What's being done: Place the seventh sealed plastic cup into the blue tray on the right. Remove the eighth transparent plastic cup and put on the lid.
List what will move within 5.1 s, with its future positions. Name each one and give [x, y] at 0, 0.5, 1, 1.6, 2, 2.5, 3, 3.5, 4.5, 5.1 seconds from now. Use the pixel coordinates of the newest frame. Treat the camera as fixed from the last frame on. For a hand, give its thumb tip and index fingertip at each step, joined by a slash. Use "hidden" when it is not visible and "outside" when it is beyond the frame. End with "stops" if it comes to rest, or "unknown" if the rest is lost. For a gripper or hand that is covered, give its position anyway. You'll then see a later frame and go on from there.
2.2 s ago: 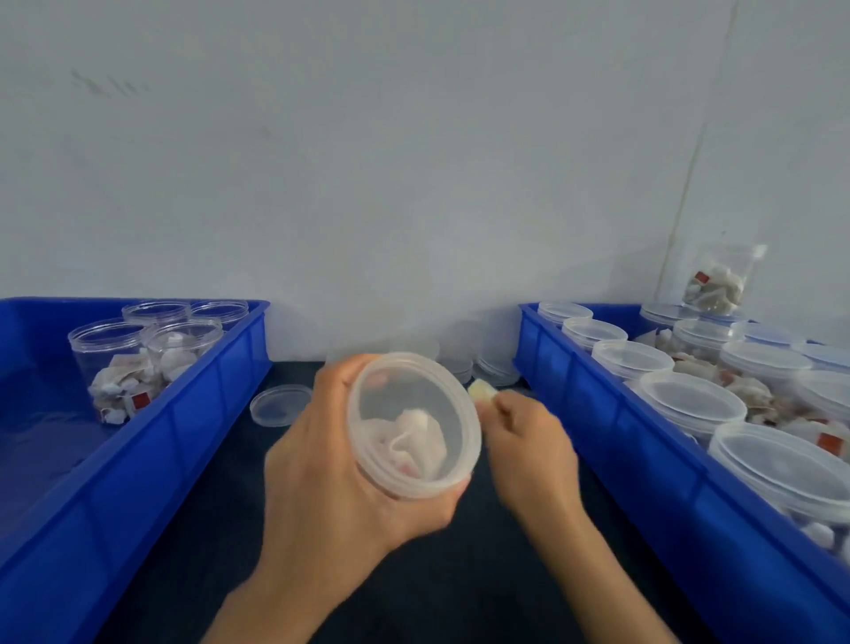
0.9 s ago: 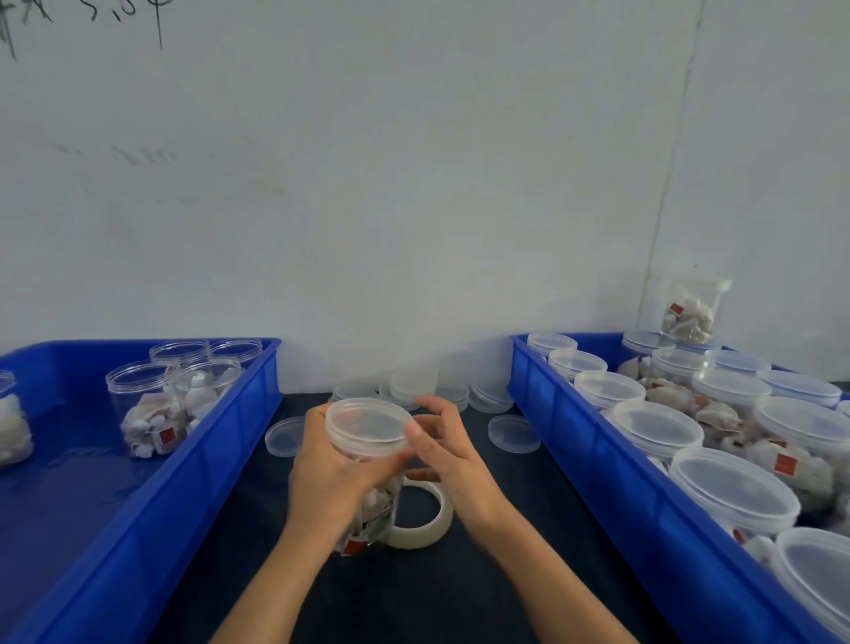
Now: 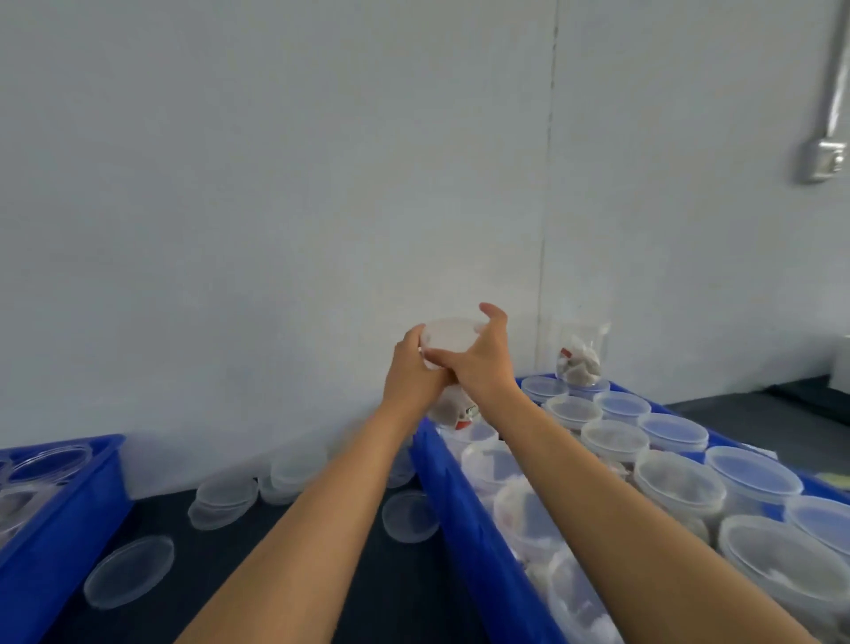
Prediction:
lidded clear plastic cup of tea bags: [453, 372] [504, 377] [490, 416] [494, 406] stops
clear plastic cup of tea bags: [20, 511] [20, 511] [20, 511] [20, 511] [20, 511] [20, 511] [1, 554] outside [173, 618] [86, 624]
round translucent plastic lid: [129, 571] [129, 571] [129, 571] [129, 571] [129, 571] [129, 571] [129, 571] [129, 571] [129, 571] [150, 551]
left hand: [462, 369]/[446, 336] [490, 382]/[479, 347] [490, 408]/[481, 392] [392, 391]/[395, 386] [212, 607]/[223, 596] unknown
right hand: [421, 351]/[479, 304] [480, 367]/[519, 330] [477, 402]/[502, 378] [432, 377]/[438, 366] [237, 574]/[238, 549] [7, 579]/[5, 559] outside/[45, 467] outside/[15, 459] outside/[197, 562] [146, 589]/[182, 535]

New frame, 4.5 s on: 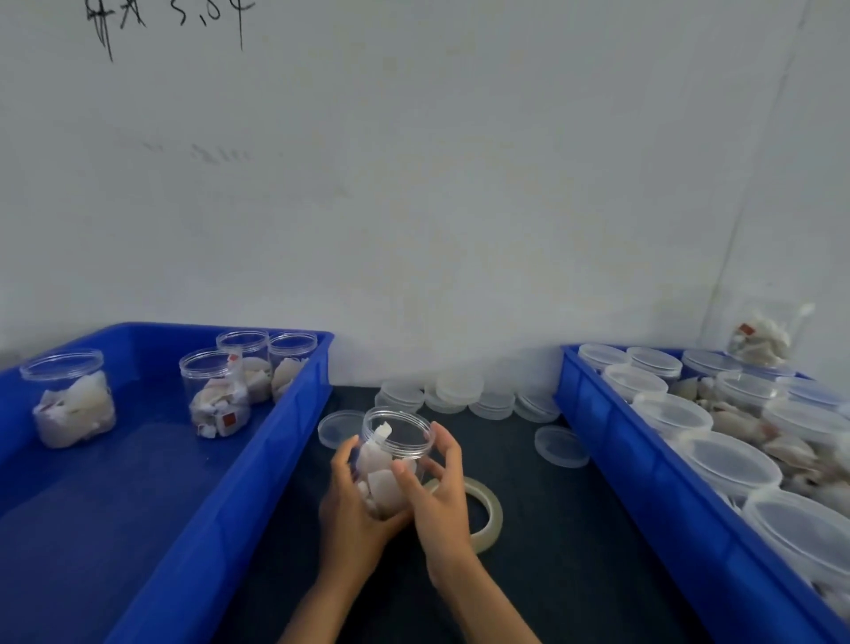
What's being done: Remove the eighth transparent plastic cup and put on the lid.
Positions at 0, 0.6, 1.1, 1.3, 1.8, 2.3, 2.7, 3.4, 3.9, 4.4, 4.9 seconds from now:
clear plastic cup of tea bags: [390, 463] [326, 453] [333, 452] [335, 452] [372, 458] [406, 481] [425, 496] [412, 494] [422, 493] [418, 492] [431, 491]
round translucent plastic lid: [343, 429] [360, 418] [376, 409] [383, 405] [456, 474] [468, 475] [480, 474] [463, 482] [474, 483] [472, 473] [465, 474]
left hand: [420, 509]/[361, 435] [368, 477]/[290, 430] [372, 482]/[295, 431] [373, 482]/[297, 428] [403, 510]/[341, 459] [419, 527]/[385, 454] [436, 548]/[415, 457] [402, 478]/[397, 446] [428, 509]/[382, 425] [412, 492]/[391, 449] [440, 545]/[415, 447]
right hand: [392, 467]/[426, 423] [360, 444]/[379, 414] [343, 436]/[361, 402] [353, 438]/[382, 392] [440, 510]/[471, 430] [450, 486]/[490, 425] [467, 462]/[471, 428] [449, 478]/[447, 427] [474, 450]/[461, 419] [471, 461]/[462, 418] [446, 478]/[454, 417]

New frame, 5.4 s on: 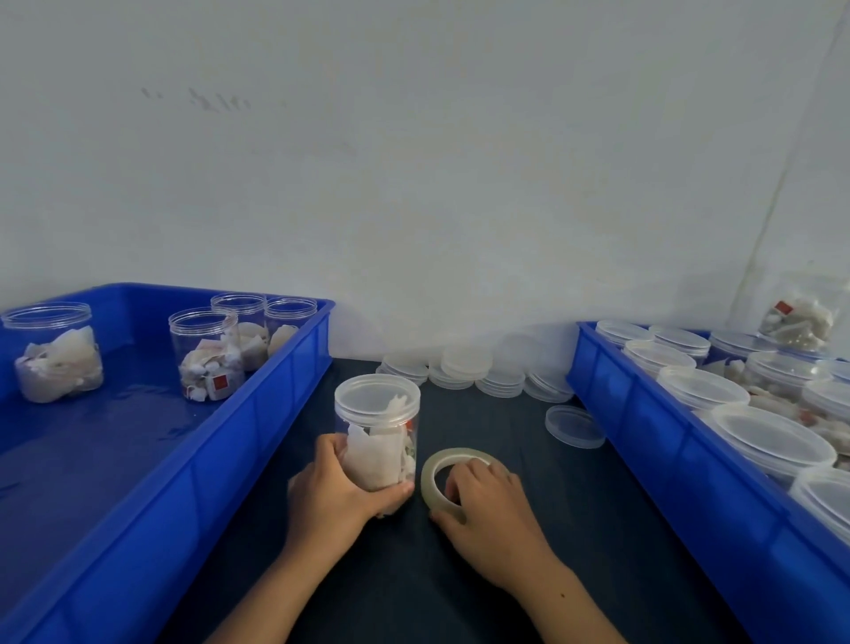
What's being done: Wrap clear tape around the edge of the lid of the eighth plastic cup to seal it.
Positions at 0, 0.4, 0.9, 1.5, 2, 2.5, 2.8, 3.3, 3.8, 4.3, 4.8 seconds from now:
roll of clear tape: [464, 485] [481, 478] [473, 468] [460, 469] [464, 469] [462, 471] [458, 471] [467, 469] [459, 477] [464, 468] [481, 464]
left hand: [412, 483]/[351, 437] [380, 434]/[335, 399] [449, 499]/[453, 455] [419, 480]/[428, 477] [422, 482]/[433, 477] [428, 481]/[435, 480] [423, 480]/[429, 483] [437, 472]/[435, 463] [439, 488]/[439, 485] [399, 430]/[396, 421] [418, 473]/[347, 404]
right hand: [426, 503]/[444, 487] [443, 479]/[458, 502] [437, 466]/[441, 498] [435, 515]/[417, 495] [433, 518]/[421, 495] [431, 510]/[426, 499] [429, 510]/[422, 502] [434, 487]/[440, 492] [434, 486]/[435, 485] [456, 462]/[448, 482] [471, 458]/[458, 486]

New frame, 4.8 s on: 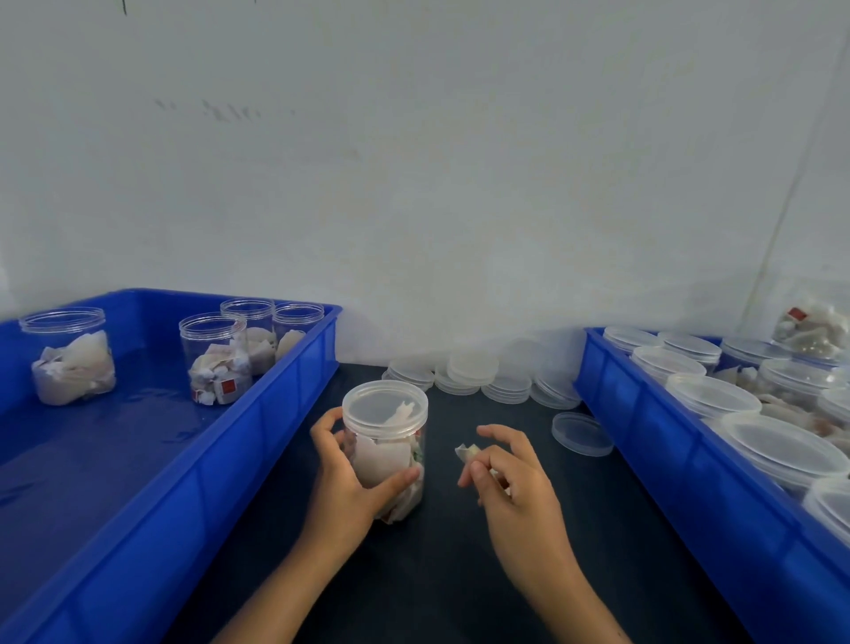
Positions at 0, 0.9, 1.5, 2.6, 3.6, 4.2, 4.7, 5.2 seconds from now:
roll of clear tape: [485, 471] [526, 472] [528, 478] [517, 536] [505, 457] [508, 462] [500, 477] [494, 467]
clear plastic cup of tea bags: [385, 450] [436, 485] [442, 487] [422, 502] [409, 507] [412, 511] [401, 499] [396, 502]
round translucent plastic lid: [385, 406] [455, 425] [463, 428] [439, 442] [424, 438] [426, 439] [412, 431] [409, 432]
left hand: [421, 479]/[352, 409] [471, 493]/[415, 398] [478, 505]/[428, 402] [492, 501]/[409, 418] [453, 474]/[406, 424] [450, 453]/[402, 419] [450, 465]/[400, 421] [439, 460]/[395, 421]
right hand: [475, 465]/[461, 493] [491, 442]/[506, 488] [486, 449]/[502, 489] [480, 472]/[465, 507] [478, 449]/[494, 493] [471, 456]/[495, 494] [437, 473]/[465, 503] [472, 474]/[495, 502]

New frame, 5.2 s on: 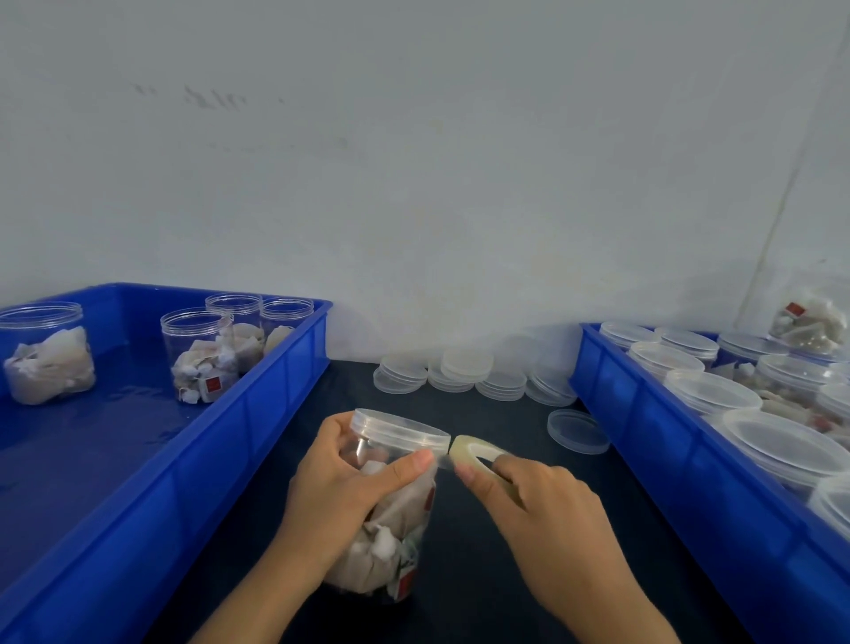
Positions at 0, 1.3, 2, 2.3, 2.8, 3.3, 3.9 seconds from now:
roll of clear tape: [489, 469] hidden [494, 480] [491, 481] [484, 486] [476, 490] [498, 469]
round translucent plastic lid: [400, 432] [403, 432] [402, 433] [412, 445] [423, 437] [404, 434] [412, 441]
left hand: [431, 462]/[385, 420] [445, 481]/[384, 411] [434, 470]/[386, 412] [427, 483]/[402, 425] [424, 471]/[402, 427] [444, 479]/[374, 417] [442, 482]/[394, 416]
right hand: [465, 477]/[489, 505] [435, 476]/[451, 522] [464, 470]/[511, 525] [463, 481]/[500, 524] [461, 475]/[505, 530] [439, 486]/[470, 533] [464, 465]/[485, 496]

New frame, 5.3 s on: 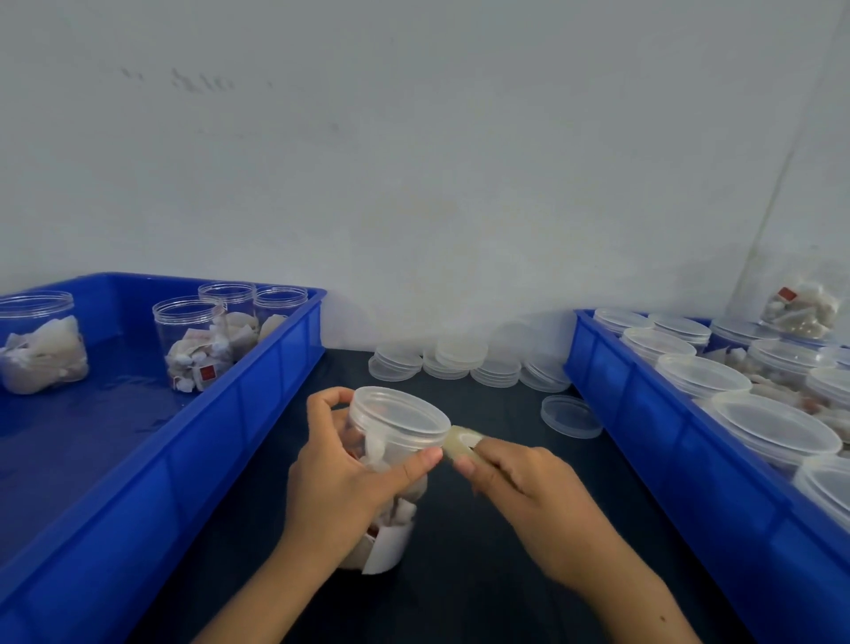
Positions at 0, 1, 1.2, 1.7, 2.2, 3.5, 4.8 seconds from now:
roll of clear tape: [475, 451] [487, 457] [479, 458] [492, 446] [492, 452] [490, 445] [494, 439]
left hand: [438, 466]/[367, 391] [434, 446]/[391, 385] [426, 456]/[374, 399] [428, 474]/[390, 396] [436, 457]/[406, 399] [415, 452]/[400, 399] [416, 476]/[388, 399]
right hand: [461, 454]/[482, 489] [433, 449]/[469, 486] [423, 463]/[459, 493] [463, 456]/[498, 486] [448, 456]/[482, 490] [455, 454]/[483, 485] [444, 461]/[488, 481]

